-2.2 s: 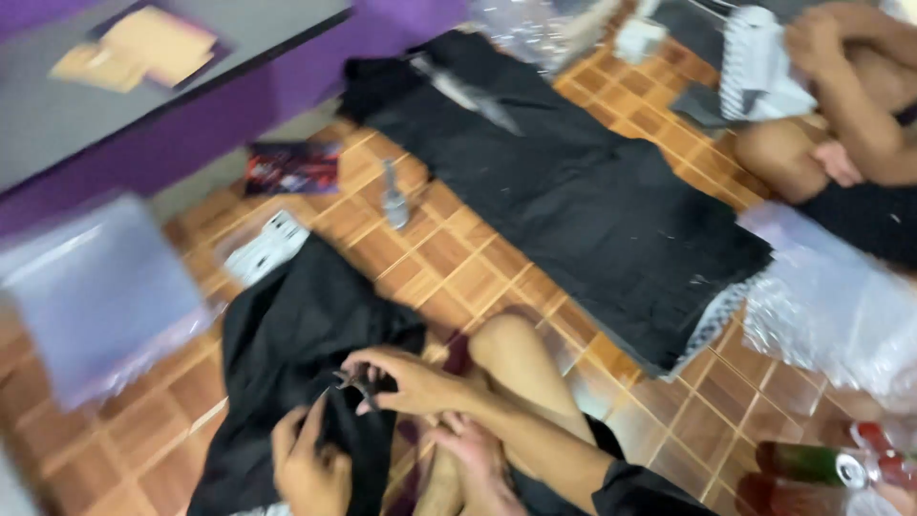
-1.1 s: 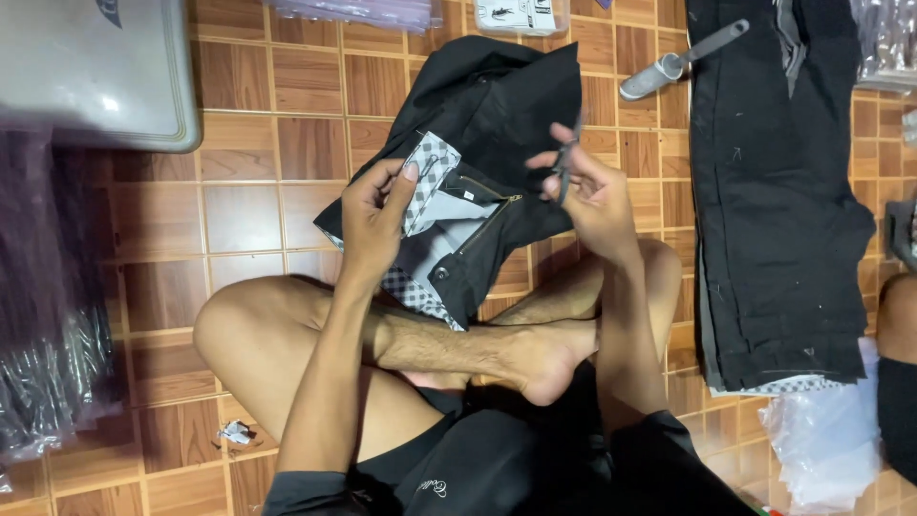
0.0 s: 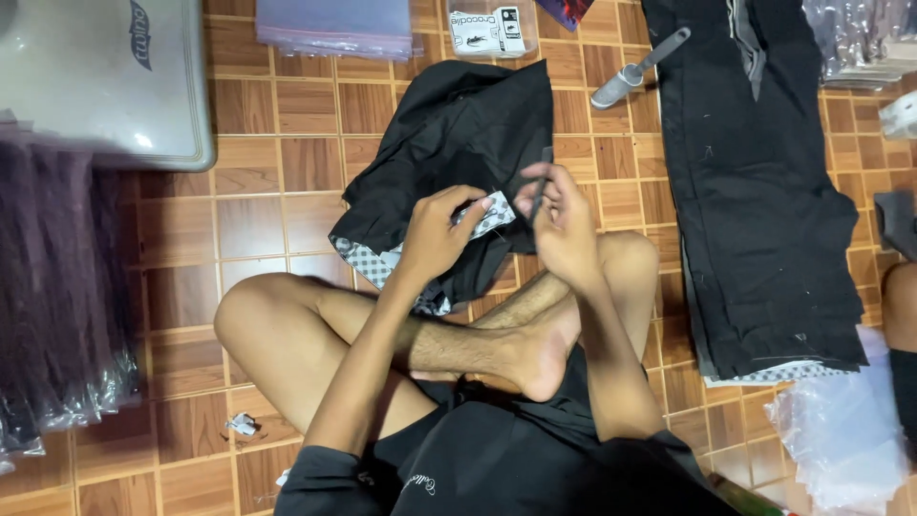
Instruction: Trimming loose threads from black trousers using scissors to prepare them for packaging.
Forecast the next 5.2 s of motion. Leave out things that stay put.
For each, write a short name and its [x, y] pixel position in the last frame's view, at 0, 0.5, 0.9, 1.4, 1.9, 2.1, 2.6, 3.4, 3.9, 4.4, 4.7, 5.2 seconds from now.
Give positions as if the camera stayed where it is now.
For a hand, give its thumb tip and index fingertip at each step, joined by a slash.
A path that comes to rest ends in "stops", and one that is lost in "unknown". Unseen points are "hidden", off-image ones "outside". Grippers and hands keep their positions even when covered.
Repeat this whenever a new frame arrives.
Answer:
black-handled scissors: [542, 186] [548, 265] [532, 255] [534, 253] [589, 241] [573, 245] [585, 230] [553, 226] [531, 237] [504, 270] [518, 264] [517, 263]
left hand: [486, 202]/[490, 202] [512, 201]/[517, 196] [513, 219]/[520, 211] [511, 221]/[518, 215] [506, 221]/[511, 212] [500, 218]/[503, 210] [495, 216]/[504, 212] [500, 230]/[494, 202] [504, 236]/[511, 231] [483, 220]/[484, 215] [486, 224]/[486, 220] [482, 223]/[481, 214]
right hand: [525, 201]/[522, 171] [592, 284]/[558, 264] [566, 269]/[499, 269] [572, 257]/[505, 261] [591, 251]/[559, 236] [538, 256]/[558, 230] [546, 232]/[570, 212] [521, 234]/[537, 205] [512, 248]/[524, 209] [540, 276]/[522, 285] [553, 266]/[519, 265] [552, 266]/[516, 262]

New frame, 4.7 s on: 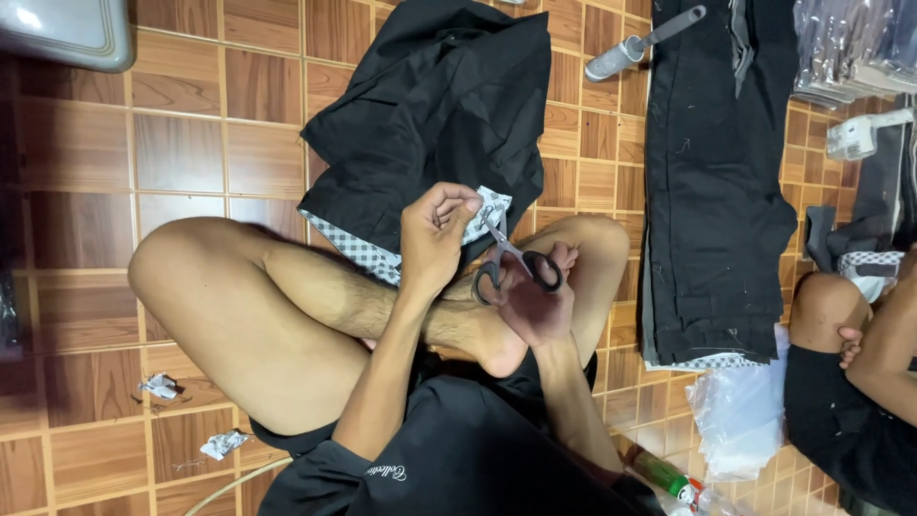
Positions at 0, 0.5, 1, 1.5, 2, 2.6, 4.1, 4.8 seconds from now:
black-handled scissors: [506, 249] [502, 248] [477, 260] [548, 227] [540, 201] [564, 218] [549, 161] [552, 130]
left hand: [477, 203]/[478, 198] [473, 201]/[472, 190] [473, 202]/[469, 189] [474, 205]/[471, 191] [483, 210]/[479, 197] [497, 220]/[492, 200] [471, 199]/[470, 196] [490, 224]/[479, 202]
right hand: [543, 257]/[506, 251] [538, 255]/[502, 246] [496, 280]/[488, 265] [505, 241]/[535, 212] [504, 211]/[530, 190] [538, 226]/[546, 205] [518, 174]/[534, 156] [513, 139]/[542, 121]

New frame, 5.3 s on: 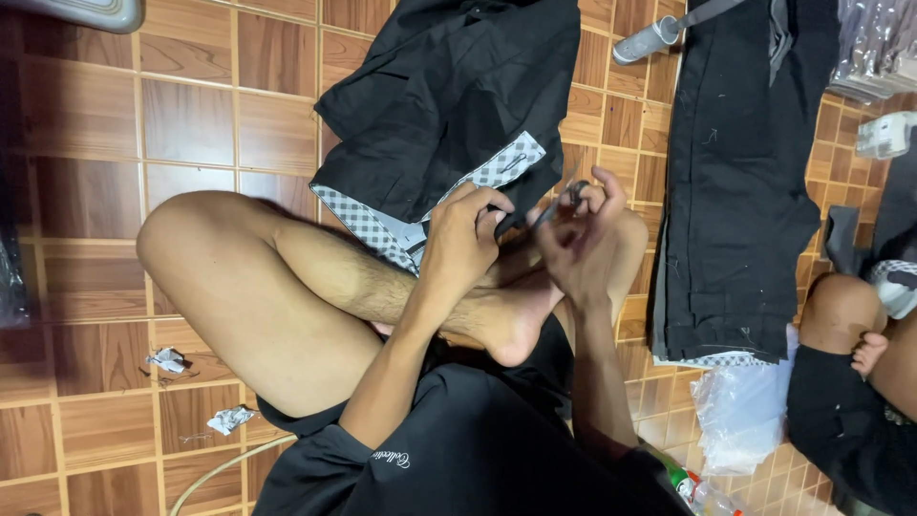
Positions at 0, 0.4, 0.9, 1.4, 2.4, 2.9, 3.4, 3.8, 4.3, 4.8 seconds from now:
black trousers with checkered waistband: [451, 118] [457, 114] [455, 113] [458, 118] [460, 122] [459, 122] [457, 121] [458, 125] [509, 122] [531, 112]
black-handled scissors: [556, 204] [535, 206] [533, 187] [545, 184] [543, 197] [507, 222] [508, 227] [570, 193] [696, 154] [663, 177]
left hand: [503, 214]/[514, 210] [501, 216]/[512, 211] [498, 217]/[508, 208] [377, 161]/[307, 127] [464, 171]/[474, 184] [474, 173]/[486, 189] [470, 172]/[484, 179] [499, 198]/[506, 193] [477, 197]/[477, 197] [469, 165]/[476, 176]
right hand: [536, 211]/[579, 174] [520, 218]/[557, 186] [531, 197]/[550, 176] [528, 199]/[553, 173] [519, 216]/[551, 185] [493, 256]/[525, 223] [502, 252]/[527, 232] [542, 204]/[568, 175] [653, 167]/[681, 150] [620, 187]/[658, 159]

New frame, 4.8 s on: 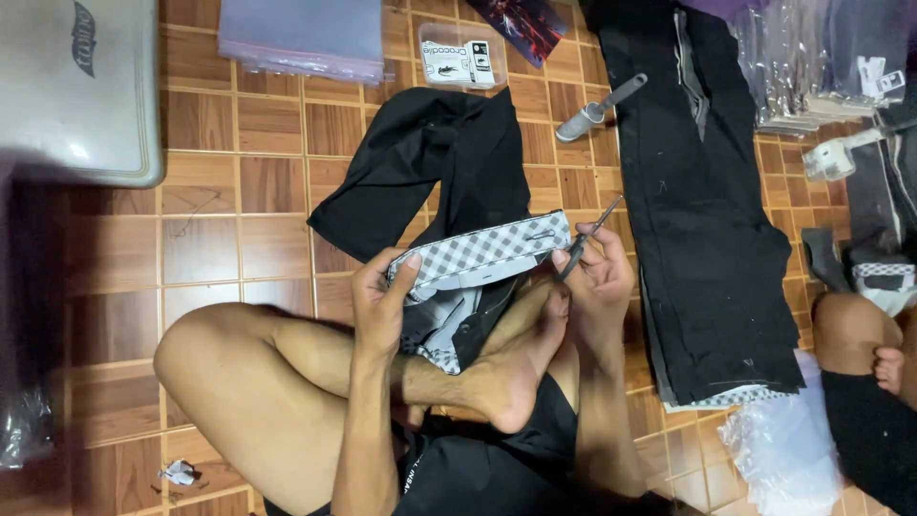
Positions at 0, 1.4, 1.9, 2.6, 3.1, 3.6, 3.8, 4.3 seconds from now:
black trousers with checkered waistband: [470, 208] [448, 198] [448, 199] [465, 232] [477, 243] [469, 230] [472, 228] [476, 235]
black-handled scissors: [586, 241] [462, 318] [470, 289] [498, 291] [604, 236] [565, 311] [538, 333] [497, 290]
left hand: [422, 258]/[430, 266] [426, 265]/[413, 277] [428, 262]/[411, 281] [466, 336]/[477, 325] [451, 301]/[457, 300] [435, 275]/[445, 275] [444, 286]/[439, 282] [467, 313]/[471, 306]
right hand: [553, 254]/[579, 227] [456, 338]/[487, 302] [469, 310]/[499, 281] [470, 307]/[502, 276] [584, 242]/[610, 231] [565, 317]/[550, 281] [539, 354]/[520, 296] [500, 312]/[507, 265]

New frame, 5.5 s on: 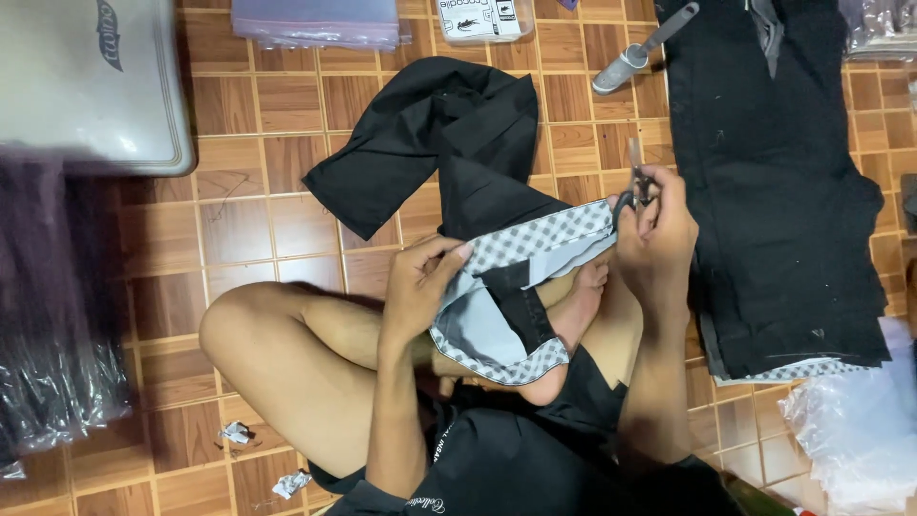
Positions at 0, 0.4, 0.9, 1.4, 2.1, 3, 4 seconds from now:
black trousers with checkered waistband: [480, 201] [486, 194] [485, 195] [475, 194] [458, 193] stops
black-handled scissors: [636, 183] [514, 249] [581, 189] [544, 267] [498, 301] [488, 299] [486, 296]
left hand: [467, 251]/[477, 256] [485, 273]/[491, 266] [475, 271]/[482, 253] [480, 268]/[488, 242] [454, 247]/[457, 245] [472, 259]/[460, 226] [458, 238]/[441, 230]
right hand: [614, 197]/[643, 168] [535, 264]/[512, 225] [578, 211]/[586, 170] [530, 282]/[552, 240] [509, 319]/[485, 291] [523, 293]/[470, 302] [520, 299]/[479, 294]

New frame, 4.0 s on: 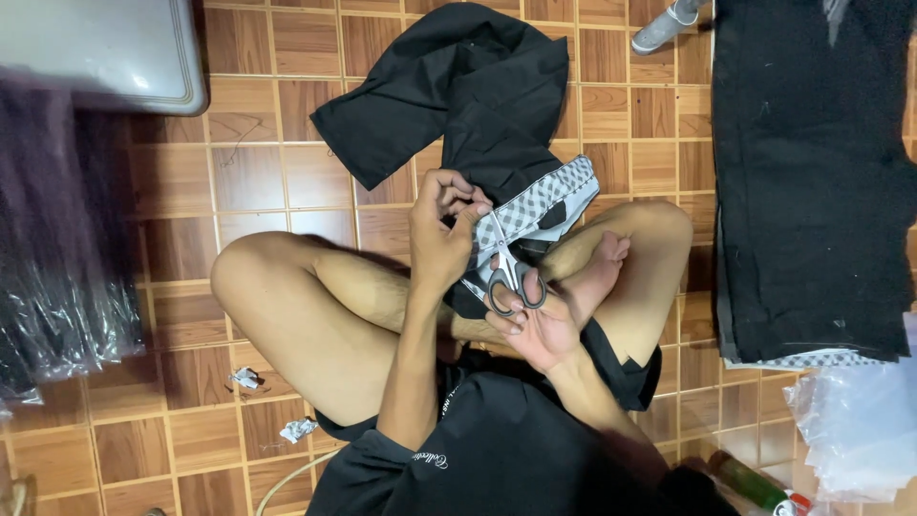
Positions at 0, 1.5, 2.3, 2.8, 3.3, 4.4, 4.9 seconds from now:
black-handled scissors: [509, 264] [536, 277] [540, 292] [557, 282] [596, 273] [565, 263] [559, 259]
left hand: [485, 200]/[468, 190] [508, 234]/[507, 232] [523, 242]/[527, 244] [533, 233]/[533, 241] [513, 237]/[527, 223] [512, 241]/[516, 217] [512, 241]/[515, 219]
right hand: [544, 270]/[501, 261] [576, 291]/[513, 279] [580, 294]/[512, 297] [593, 283]/[536, 288] [570, 277]/[610, 249] [557, 272]/[581, 246] [550, 269]/[571, 249]

